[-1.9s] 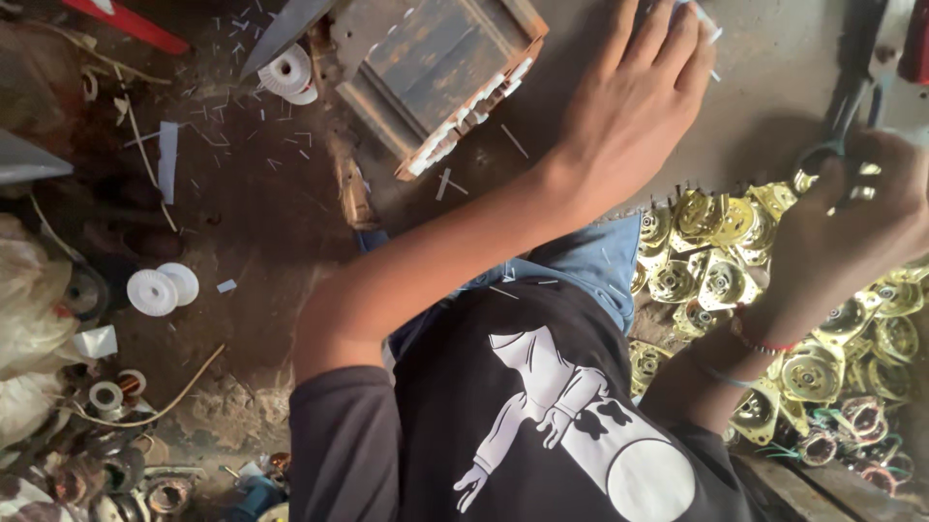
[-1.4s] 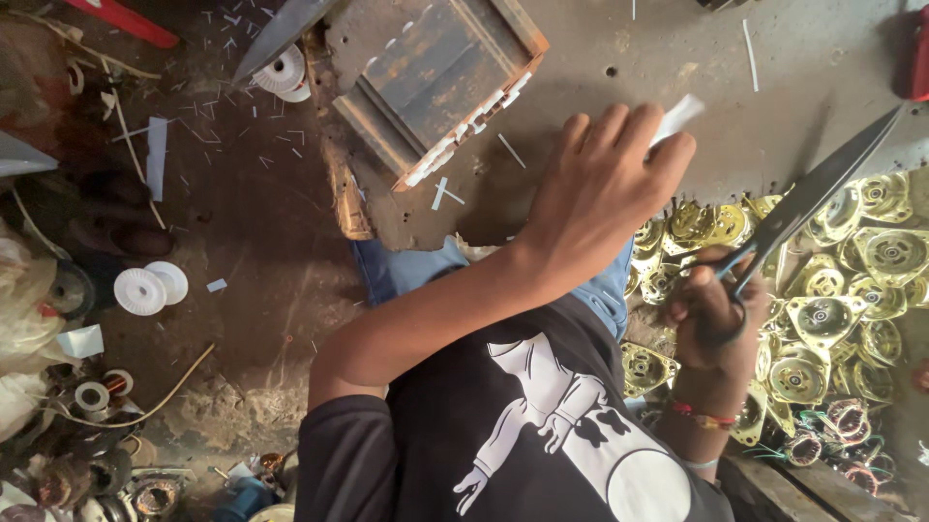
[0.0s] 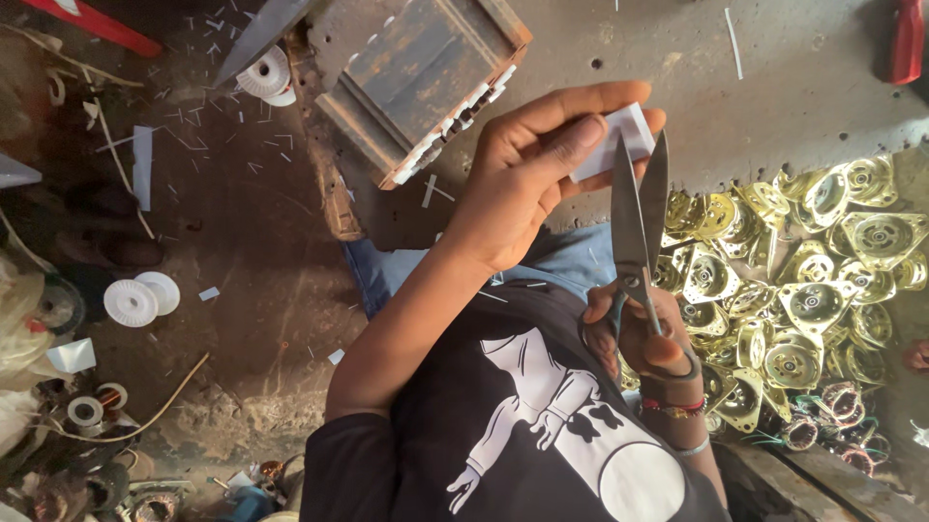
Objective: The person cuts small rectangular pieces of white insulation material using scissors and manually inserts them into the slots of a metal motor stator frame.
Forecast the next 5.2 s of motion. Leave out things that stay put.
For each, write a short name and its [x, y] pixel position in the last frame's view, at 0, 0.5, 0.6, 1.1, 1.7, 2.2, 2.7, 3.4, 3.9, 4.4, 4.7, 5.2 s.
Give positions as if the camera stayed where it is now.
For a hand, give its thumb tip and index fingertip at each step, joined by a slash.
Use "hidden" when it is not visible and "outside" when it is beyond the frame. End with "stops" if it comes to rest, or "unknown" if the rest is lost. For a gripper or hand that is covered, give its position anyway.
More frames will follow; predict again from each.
blue-handled scissors: [636, 261] [626, 276] [626, 278] [622, 266] [613, 275] [604, 279] [617, 268] [861, 82] stops
rusty metal stator frame: [422, 81] [422, 81] [422, 81] [422, 81] [422, 81] [422, 81] [422, 81] [422, 81] [422, 81] [422, 81] [422, 81] [453, 61]
white insulation piece: [617, 139] [615, 159] [613, 160] [580, 151] [589, 141] [585, 165] [595, 172] [585, 236] [591, 259] [543, 262] [537, 260] [593, 231]
left hand: [595, 127]/[624, 101] [602, 162]/[619, 133] [605, 163]/[618, 137] [583, 154]/[596, 96] [574, 154]/[610, 118] [584, 172]/[604, 147] [600, 170]/[628, 142] [610, 268]/[607, 258] [569, 283]/[574, 262] [537, 270]/[520, 258] [555, 268]/[529, 254] [364, 101]/[376, 56]
right hand: [647, 318]/[594, 313] [625, 346]/[594, 321] [631, 349]/[593, 321] [598, 344]/[598, 311] [631, 341]/[586, 318] [609, 347]/[578, 317] [584, 332]/[601, 308] [671, 236]/[670, 220] [629, 252]/[634, 254] [562, 288]/[568, 239] [541, 284]/[560, 245] [574, 252]/[613, 211]

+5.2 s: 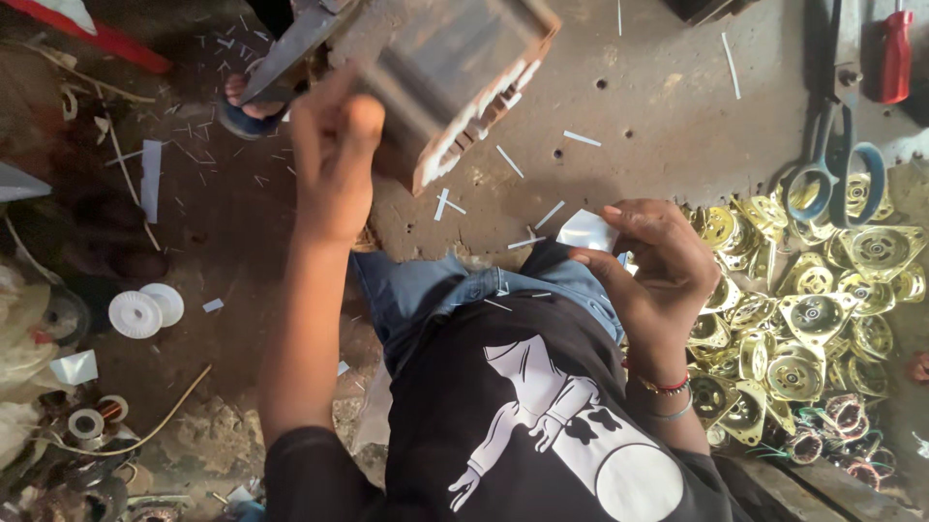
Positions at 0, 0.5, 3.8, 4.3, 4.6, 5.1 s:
rusty metal stator frame: [453, 75] [531, 22] [439, 51] stops
white insulation piece: [588, 232] [604, 247] outside stops
left hand: [369, 113]/[380, 72] outside [317, 29]/[385, 58] [313, 24]/[381, 50] [314, 31]/[383, 56] [323, 42]/[379, 43]

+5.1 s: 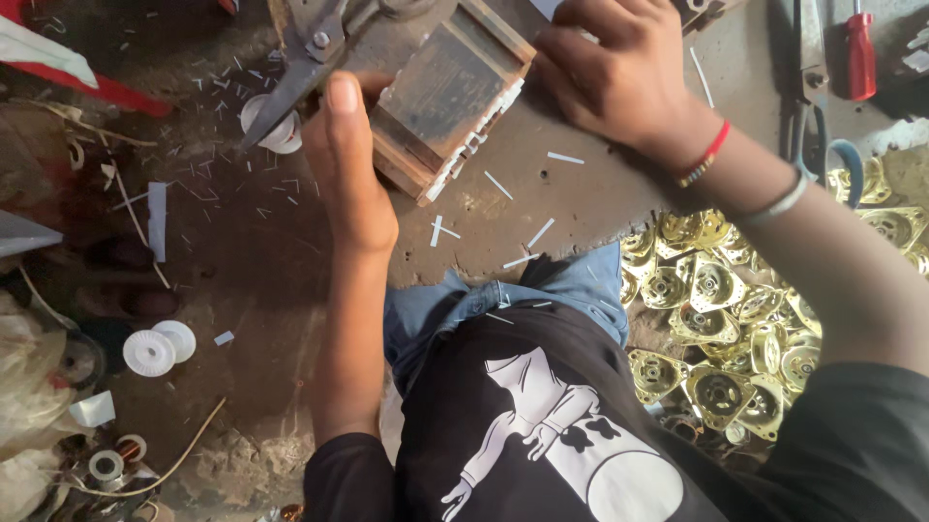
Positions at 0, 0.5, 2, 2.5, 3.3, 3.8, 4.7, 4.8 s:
blue-handled scissors: [813, 93] [813, 93] [674, 280] [603, 292] [641, 292] [619, 293] [611, 297] [608, 297]
white insulation piece: hidden hidden [559, 177] [577, 179] [589, 181] [591, 190] stops
left hand: [332, 95]/[385, 87] [587, 200]/[606, 162] [611, 172]/[607, 162] [564, 181]/[576, 152] [574, 171]/[557, 147] [577, 183]/[603, 157] [592, 198]/[604, 173] [591, 198]/[603, 173]
right hand: [542, 52]/[549, 33] [910, 89]/[874, 67] [700, 357]/[623, 322] [613, 363]/[582, 334] [622, 365]/[607, 329] [635, 365]/[594, 336] [601, 366]/[586, 339] [583, 360]/[588, 337]

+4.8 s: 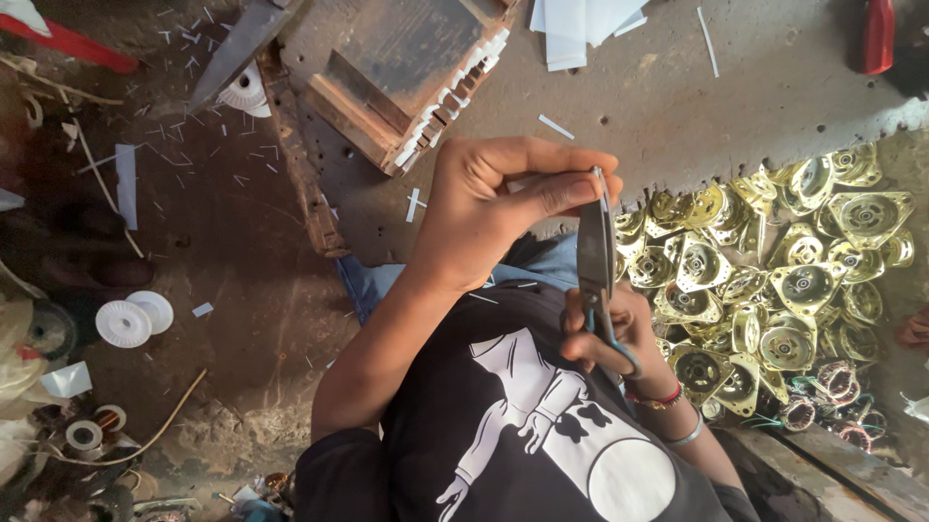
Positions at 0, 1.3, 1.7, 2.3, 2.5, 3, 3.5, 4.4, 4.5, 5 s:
blue-handled scissors: [598, 287] [820, 81] stops
rusty metal stator frame: [411, 62] [411, 62] [411, 62] [411, 62] [411, 62] [411, 62] [433, 73] [427, 69] [422, 71] [420, 74]
white insulation piece: [584, 180] [573, 246] [550, 257] [500, 147] [471, 137] [460, 135] [466, 142] [460, 139] [455, 140] hidden
left hand: [585, 185]/[598, 158] [546, 245]/[552, 225] [553, 271]/[537, 250] [416, 253]/[399, 249] [308, 171]/[302, 158] [303, 126]/[327, 64] [378, 60]/[393, 44] [378, 70]/[370, 55] [380, 71]/[373, 57] [380, 78]/[375, 62]
right hand: [571, 350]/[575, 326] [616, 247]/[610, 233] [578, 269]/[584, 254] [493, 159]/[509, 134] [484, 140]/[491, 133] [466, 136]/[478, 137] [463, 155]/[481, 142] [468, 149]/[489, 150] [474, 143]/[497, 148] [462, 128]/[495, 139]

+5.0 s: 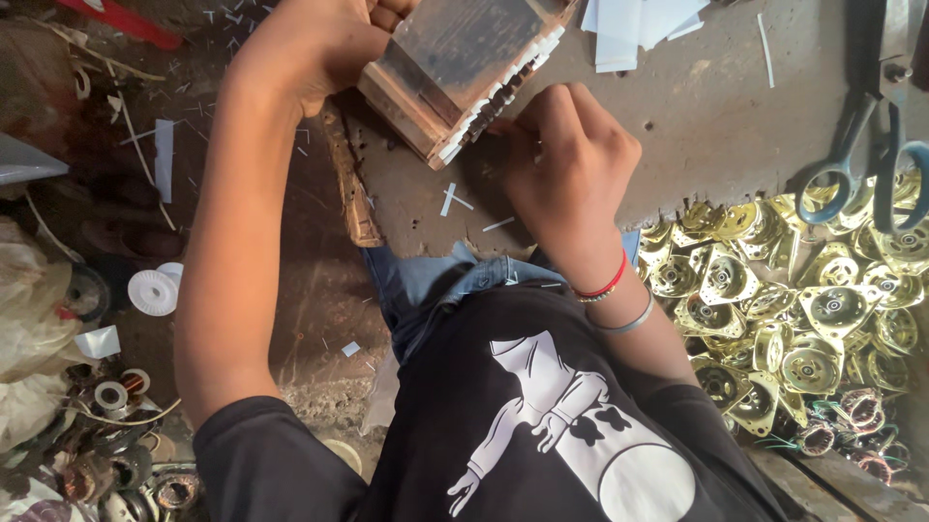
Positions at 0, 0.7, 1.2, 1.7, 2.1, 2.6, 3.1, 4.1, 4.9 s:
blue-handled scissors: [890, 87] [890, 87] [890, 87] [890, 87] [890, 87] [884, 95] [834, 187] [720, 224] [644, 288]
rusty metal stator frame: [464, 58] [461, 58] [461, 57] [460, 51] [487, 56] stops
left hand: [422, 61]/[419, 44] [420, 62]/[413, 50] [429, 55]/[421, 47] [432, 51]/[428, 32] [375, 181]/[360, 172] [647, 78]/[620, 15] [646, 86]/[662, 43] unknown
right hand: [503, 116]/[536, 129] [498, 128]/[531, 142] [501, 127]/[530, 141] [573, 116]/[580, 74] [756, 168]/[755, 132] [834, 214]/[858, 184] [749, 261]/[806, 224] [648, 260]/[665, 253] [663, 370]/[611, 318]

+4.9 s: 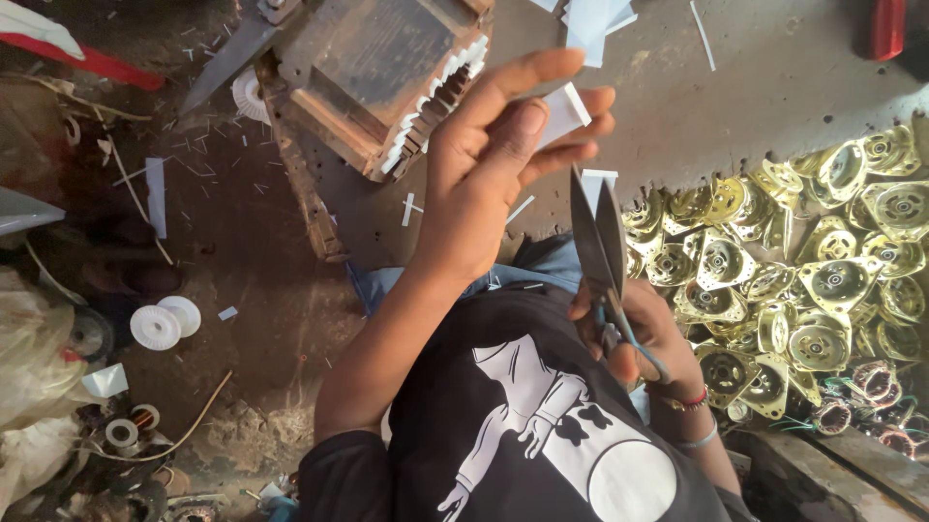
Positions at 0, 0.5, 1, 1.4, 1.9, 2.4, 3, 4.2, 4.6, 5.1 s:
blue-handled scissors: [604, 283] [592, 283] [585, 274] [651, 292] [598, 303] [595, 308] [821, 224] [802, 73] stops
white insulation piece: [560, 115] [576, 161] [569, 159] [523, 199] [562, 187] [578, 215] hidden [560, 258] [546, 278] [546, 281]
left hand: [537, 116]/[560, 85] [567, 166]/[587, 137] [562, 167]/[577, 131] [553, 174]/[529, 151] [536, 194]/[566, 160] [567, 221]/[579, 197] [595, 259]/[602, 251] [528, 271]/[542, 255] [539, 294]/[522, 266] [501, 267]/[509, 258]
right hand: [627, 362]/[581, 315] [602, 354]/[567, 321] [560, 340]/[577, 322] [616, 356]/[611, 321] [626, 374]/[581, 344] [597, 375]/[577, 341] [755, 232]/[846, 186] [597, 259]/[593, 246] [583, 277]/[583, 270] [529, 288]/[556, 251]

